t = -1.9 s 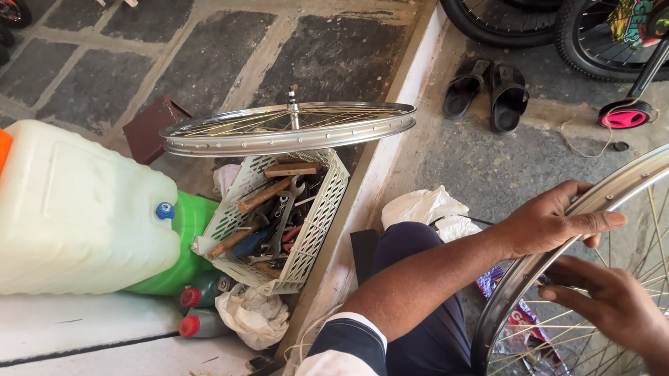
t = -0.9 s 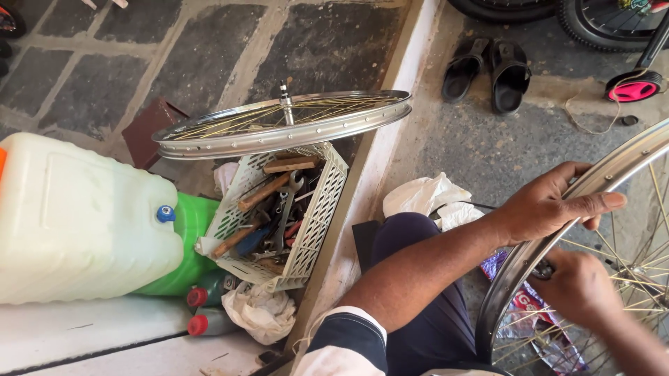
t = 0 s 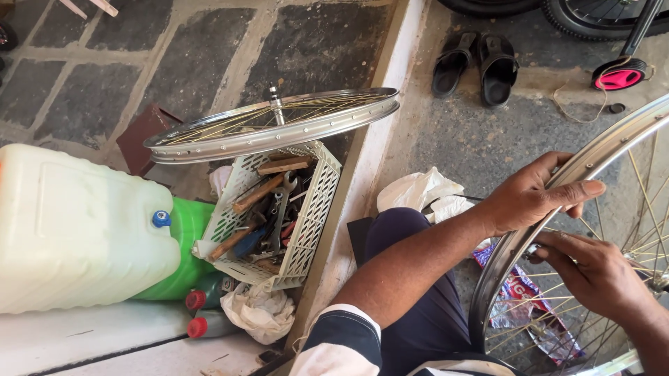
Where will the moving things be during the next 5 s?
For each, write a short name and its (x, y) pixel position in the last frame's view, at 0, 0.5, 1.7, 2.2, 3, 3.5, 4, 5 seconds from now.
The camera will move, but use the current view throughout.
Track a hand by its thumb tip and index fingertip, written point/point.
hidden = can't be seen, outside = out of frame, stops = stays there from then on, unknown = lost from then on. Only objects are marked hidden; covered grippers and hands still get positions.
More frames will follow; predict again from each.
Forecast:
silver bicycle wheel with gold spokes: (622, 256) (654, 244) (611, 257) (618, 259) (623, 251) (636, 248) (646, 243) (646, 249)
small round metal spoke wrench: (534, 252) (559, 245) (498, 266) (498, 273) (507, 267) hidden hidden (531, 288)
left hand: (597, 187)/(586, 173) (555, 160)/(569, 165) (546, 155)/(559, 162) (557, 157)/(571, 155) (569, 146)/(590, 150) (560, 149)/(576, 161) (550, 151)/(569, 163) (554, 160)/(580, 172)
right hand: (541, 256)/(537, 238) (551, 263)/(560, 243) (491, 282)/(495, 262) (492, 277)/(502, 272) (505, 291)/(498, 277) (512, 297)/(501, 278) (511, 307)/(499, 279) (547, 299)/(535, 285)

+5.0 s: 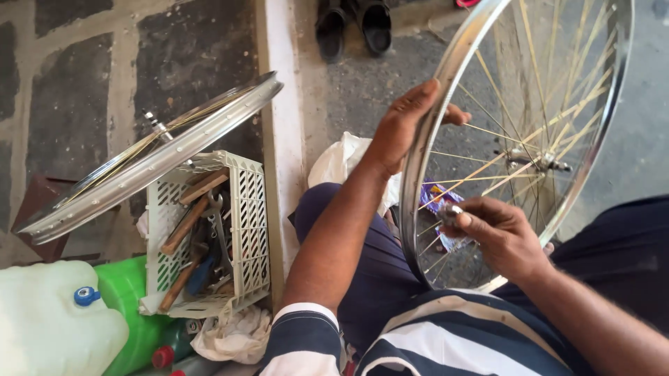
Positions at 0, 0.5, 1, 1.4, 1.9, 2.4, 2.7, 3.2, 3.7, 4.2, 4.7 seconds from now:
silver bicycle wheel with gold spokes: (525, 146) (531, 148) (511, 162) (504, 177) (505, 172) (509, 164) (509, 166) (507, 162) (509, 160) (510, 161) (502, 144)
small round metal spoke wrench: (450, 214) (429, 179) (440, 188) (448, 195) (453, 193) (458, 191) (452, 203) (456, 192) (456, 191) (451, 193) hidden
left hand: (430, 88)/(457, 92) (431, 82)/(458, 97) (461, 88)/(471, 115) (472, 113)/(480, 117) (476, 111)/(481, 119) (478, 108)/(481, 118) (480, 110)/(483, 120) (481, 109)/(486, 118) (482, 108)/(484, 114) (475, 106)/(480, 116) (455, 103)/(463, 99)
right hand: (464, 220)/(453, 209) (429, 191)/(428, 176) (427, 191)/(435, 188) (451, 200)/(441, 188) (441, 203)/(447, 193) (449, 204)/(448, 190) (438, 200)/(451, 193) (457, 204)/(454, 192) (447, 202)/(449, 191) (447, 205)/(453, 198) (439, 206)/(438, 184)

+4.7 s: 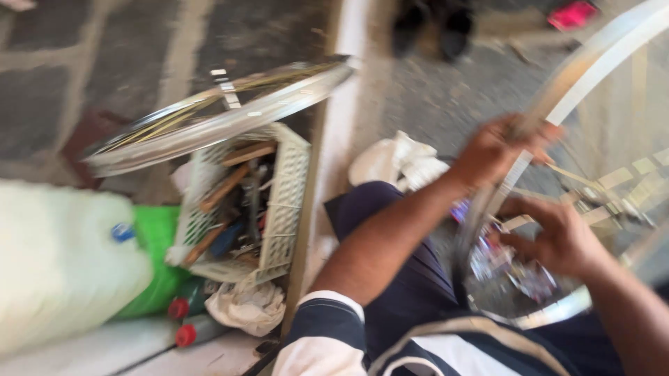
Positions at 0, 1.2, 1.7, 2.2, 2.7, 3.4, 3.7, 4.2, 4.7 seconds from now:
silver bicycle wheel with gold spokes: (591, 188) (636, 203) (630, 201) (631, 200) (609, 203) (583, 217) (587, 219) (594, 215) (616, 205)
small round metal spoke wrench: hidden (498, 231) (533, 221) (501, 206) (507, 212) (513, 219) (511, 228) (508, 226) hidden
left hand: (549, 135)/(555, 133) (541, 122)/(561, 109) (530, 113)/(551, 129) (539, 122)/(553, 140) (549, 146)/(546, 120) (567, 160)/(561, 115) (569, 165)/(564, 122) (568, 160)/(561, 116) (537, 115)/(551, 121)
right hand: (499, 236)/(502, 214) (494, 247)/(502, 234) (515, 232)/(530, 222) (503, 215)/(499, 202) (500, 231)/(506, 214) (505, 238)/(513, 219) (497, 242)/(499, 227) (505, 239)/(499, 225) (504, 246)/(494, 230)

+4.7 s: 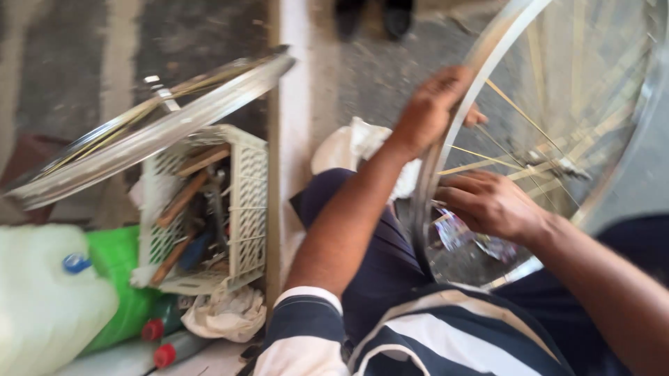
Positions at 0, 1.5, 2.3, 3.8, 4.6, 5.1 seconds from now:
silver bicycle wheel with gold spokes: (544, 151) (552, 144) (555, 147) (580, 131) (584, 134) (598, 127)
small round metal spoke wrench: hidden (455, 161) (441, 169) (440, 187) (440, 188) (431, 191)
left hand: (460, 77)/(476, 80) (450, 87)/(465, 97) (455, 93)/(461, 98) (476, 110)/(454, 130) (444, 98)/(456, 119) (487, 138)/(469, 91)
right hand: (452, 210)/(441, 196) (456, 168)/(458, 152) (436, 173)/(445, 166) (438, 205)/(441, 188) (442, 208)/(442, 198) (431, 210)/(435, 193)

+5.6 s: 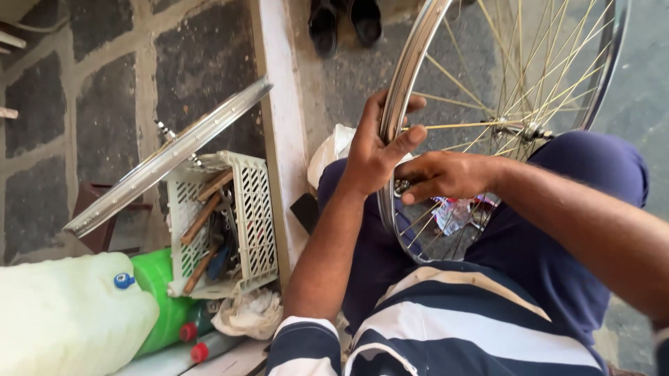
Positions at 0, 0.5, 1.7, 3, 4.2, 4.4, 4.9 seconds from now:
silver bicycle wheel with gold spokes: (510, 123) (512, 120) (489, 136) (485, 149) (500, 117) (509, 118) (513, 117)
small round metal spoke wrench: (401, 187) (400, 185) (429, 181) hidden (403, 169) (405, 167) (404, 174)
left hand: (419, 135)/(405, 92) (417, 131)/(405, 88) (395, 130)/(409, 105) (429, 95)/(425, 32) (417, 90)/(407, 32) (419, 90)/(408, 33) (420, 94)/(408, 40)
right hand: (404, 204)/(401, 194) (398, 190)/(408, 182) (433, 183)/(431, 172) (403, 158)/(407, 154) (403, 187)/(401, 168) (401, 183)/(405, 165) (409, 186)/(393, 167)

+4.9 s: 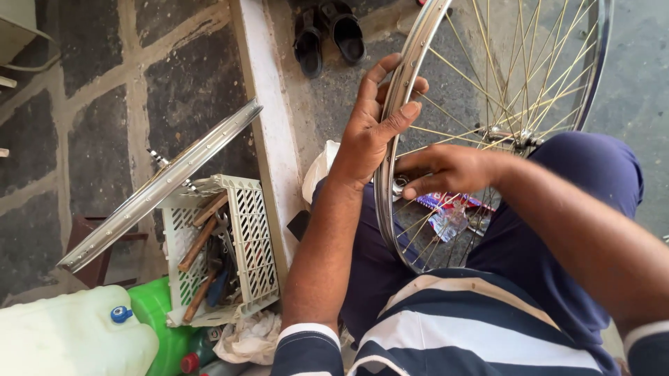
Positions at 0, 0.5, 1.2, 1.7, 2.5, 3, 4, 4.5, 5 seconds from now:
silver bicycle wheel with gold spokes: (502, 127) (498, 129) (493, 128) (493, 127) (493, 122) (491, 124) (499, 126) (498, 134) (481, 170)
small round metal spoke wrench: (400, 186) (399, 186) (397, 192) (405, 192) (406, 196) (410, 187) (417, 154) (428, 168) (437, 179)
left hand: (412, 108)/(397, 58) (414, 112)/(399, 61) (410, 113)/(395, 65) (417, 114)/(404, 64) (417, 113)/(407, 67) (417, 110)/(404, 60) (363, 131)/(383, 90) (399, 131)/(404, 94) (458, 100)/(436, 32)
right hand: (406, 198)/(389, 179) (401, 204)/(411, 191) (395, 196)/(402, 185) (409, 200)/(396, 182) (405, 196)/(403, 183) (408, 203)/(402, 182) (416, 173)/(421, 153) (421, 172)/(424, 151) (441, 182)/(432, 161)

